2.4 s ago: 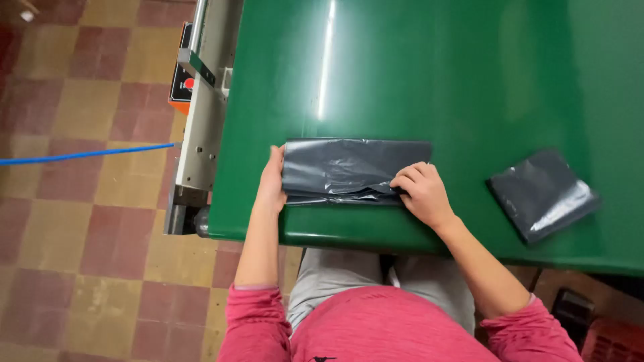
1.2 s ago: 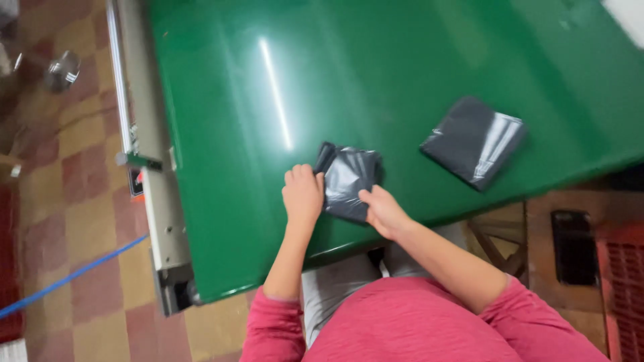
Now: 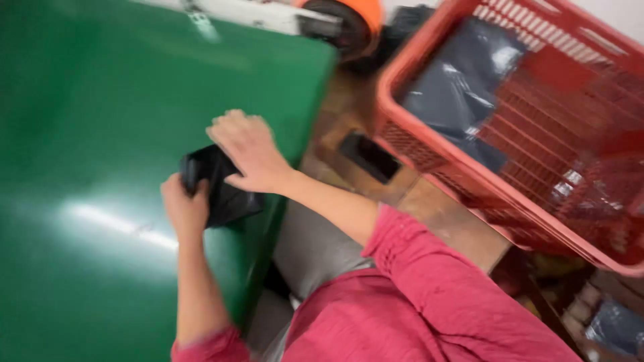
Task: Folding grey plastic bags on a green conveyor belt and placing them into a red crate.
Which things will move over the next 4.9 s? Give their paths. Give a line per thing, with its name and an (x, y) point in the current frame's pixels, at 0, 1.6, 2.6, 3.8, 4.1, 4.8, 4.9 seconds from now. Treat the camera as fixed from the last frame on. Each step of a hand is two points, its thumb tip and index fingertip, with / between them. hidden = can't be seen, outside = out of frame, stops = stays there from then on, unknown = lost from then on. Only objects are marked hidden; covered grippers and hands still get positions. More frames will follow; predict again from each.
grey plastic bag: hidden outside outside (214, 201) (190, 208) (189, 203) (187, 200)
left hand: (203, 182)/(187, 177) (269, 264)/(258, 259) (273, 256)/(247, 233) (148, 214)/(137, 219) (182, 216)/(173, 210) (217, 254)/(174, 254) (227, 254)/(196, 247)

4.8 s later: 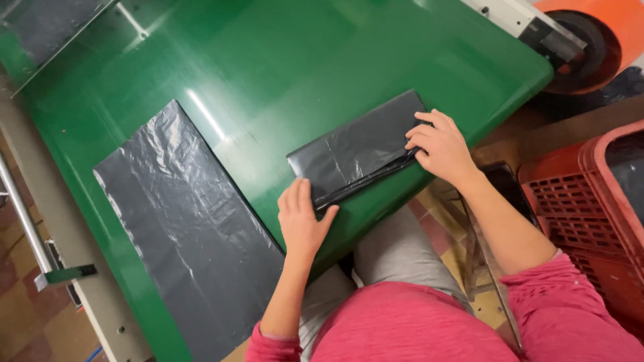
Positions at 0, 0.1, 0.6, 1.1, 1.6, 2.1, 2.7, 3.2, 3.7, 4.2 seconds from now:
grey plastic bag: (357, 151) (359, 148) (377, 187) (375, 197) (273, 276) stops
grey plastic bag: (189, 231) (189, 231) (189, 231) (189, 231) (189, 231) (162, 232) (239, 237) (244, 233) (212, 238) (235, 244)
left hand: (327, 200)/(296, 178) (333, 206)/(316, 184) (366, 195)/(370, 200) (367, 168)/(350, 170) (265, 312)/(228, 270) outside/(157, 349) (137, 245)/(134, 240) (152, 244)/(140, 238) (91, 287)/(133, 256) (210, 306)/(207, 301)
right hand: (419, 148)/(413, 146) (418, 151)/(411, 148) (386, 223)/(373, 211) (412, 197)/(414, 183) (321, 224)/(328, 185) (239, 327)/(219, 325) (229, 195)/(229, 187) (224, 192)/(221, 181) (230, 260)/(215, 260) (227, 310)/(205, 300)

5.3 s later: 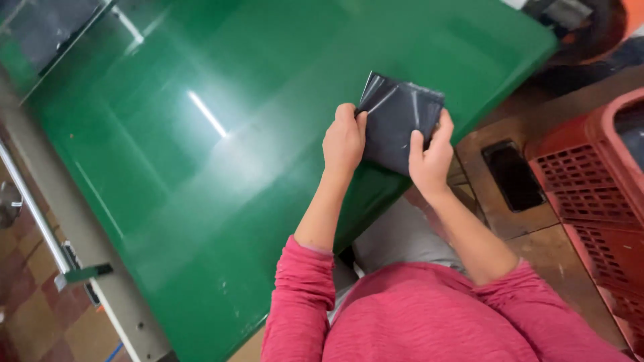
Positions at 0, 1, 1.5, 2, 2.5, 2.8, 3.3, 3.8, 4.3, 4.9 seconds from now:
grey plastic bag: (399, 123) (458, 150) outside outside outside outside outside hidden hidden hidden
grey plastic bag: hidden hidden hidden hidden (315, 20) (315, 20) (405, 117) (410, 123) (370, 104) (379, 99)
left hand: (365, 116)/(353, 113) (460, 153)/(470, 133) (347, 196)/(349, 189) (357, 212)/(351, 204) (406, 244)/(405, 233) (399, 251)/(397, 237) (435, 199)/(442, 190) (333, 113)/(329, 98) (312, 93)/(302, 91) (299, 140)/(334, 131)
right hand: (416, 132)/(442, 109) (502, 156)/(553, 102) outside outside (466, 199)/(456, 177) (452, 192)/(445, 182) (486, 195)/(480, 174) (475, 73)/(480, 41) (384, 58)/(374, 34) (428, 117)/(424, 110)

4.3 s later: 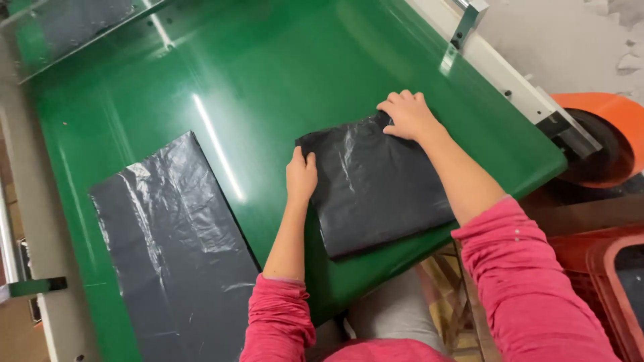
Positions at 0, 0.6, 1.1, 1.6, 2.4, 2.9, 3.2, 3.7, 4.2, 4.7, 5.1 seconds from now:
grey plastic bag: (377, 186) (397, 199) (452, 205) (439, 239) (416, 227) (383, 305) stops
grey plastic bag: (176, 256) (176, 256) (176, 256) (176, 256) (176, 256) (176, 256) (179, 265) (216, 300) (234, 269) (219, 268) (237, 265)
left hand: (311, 151)/(302, 147) (293, 196)/(328, 190) (398, 192)/(387, 164) (388, 278)/(376, 272) (386, 203)/(373, 206) outside/(216, 340) outside outside/(128, 357) (150, 256)/(144, 252) (134, 286)/(174, 272) (145, 302)/(155, 279)
right hand: (384, 130)/(378, 106) (425, 197)/(422, 192) (386, 190)/(390, 161) (402, 280)/(391, 252) (410, 221)/(414, 204) (310, 300)/(303, 253) (261, 354)/(234, 352) (282, 285)/(278, 278) (233, 224)/(226, 203) (218, 240)/(208, 229) (283, 281)/(276, 280)

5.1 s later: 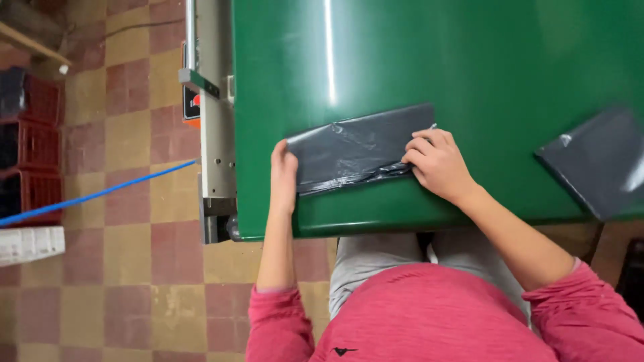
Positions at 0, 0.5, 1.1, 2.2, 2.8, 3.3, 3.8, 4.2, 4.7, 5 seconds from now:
grey plastic bag: (359, 151) (402, 165) (415, 151) (606, 150) outside outside outside outside hidden hidden
grey plastic bag: hidden hidden hidden hidden hidden hidden outside outside (631, 177) (609, 175)
left hand: (288, 152)/(291, 141) (363, 206)/(361, 205) (373, 141)/(363, 137) (549, 127)/(533, 118) outside (527, 220)/(534, 204) (555, 251)/(565, 222) (521, 242)/(542, 203) (574, 292)/(608, 283) (538, 150)/(528, 146)
right hand: (415, 166)/(410, 160) (378, 219)/(369, 210) (413, 162)/(406, 153) (597, 149)/outside outside outside outside (590, 233)/(583, 217) outside outside

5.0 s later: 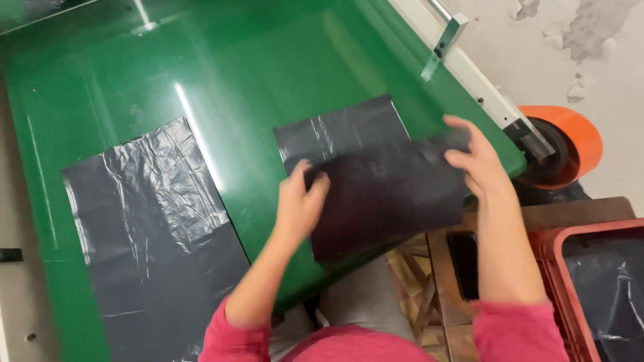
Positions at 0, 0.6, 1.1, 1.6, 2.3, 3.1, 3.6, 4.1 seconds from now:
grey plastic bag: (377, 186) (346, 163) (345, 159) (365, 156) (379, 181) (361, 205) stops
grey plastic bag: (156, 246) (156, 246) (156, 246) (156, 246) (156, 246) (156, 246) (161, 234) (204, 228)
left hand: (323, 175)/(318, 173) (290, 130)/(276, 118) (268, 153)/(307, 148) (322, 209)/(315, 184) (354, 173)/(342, 177) (179, 342)/(143, 310) (145, 356)/(135, 331) (107, 214)/(106, 208)
right hand: (446, 160)/(449, 122) (354, 119)/(347, 96) (370, 135)/(363, 125) (379, 191)/(371, 173) (398, 201)/(392, 194) (261, 290)/(234, 265) (234, 317)/(213, 314) (234, 173)/(240, 169)

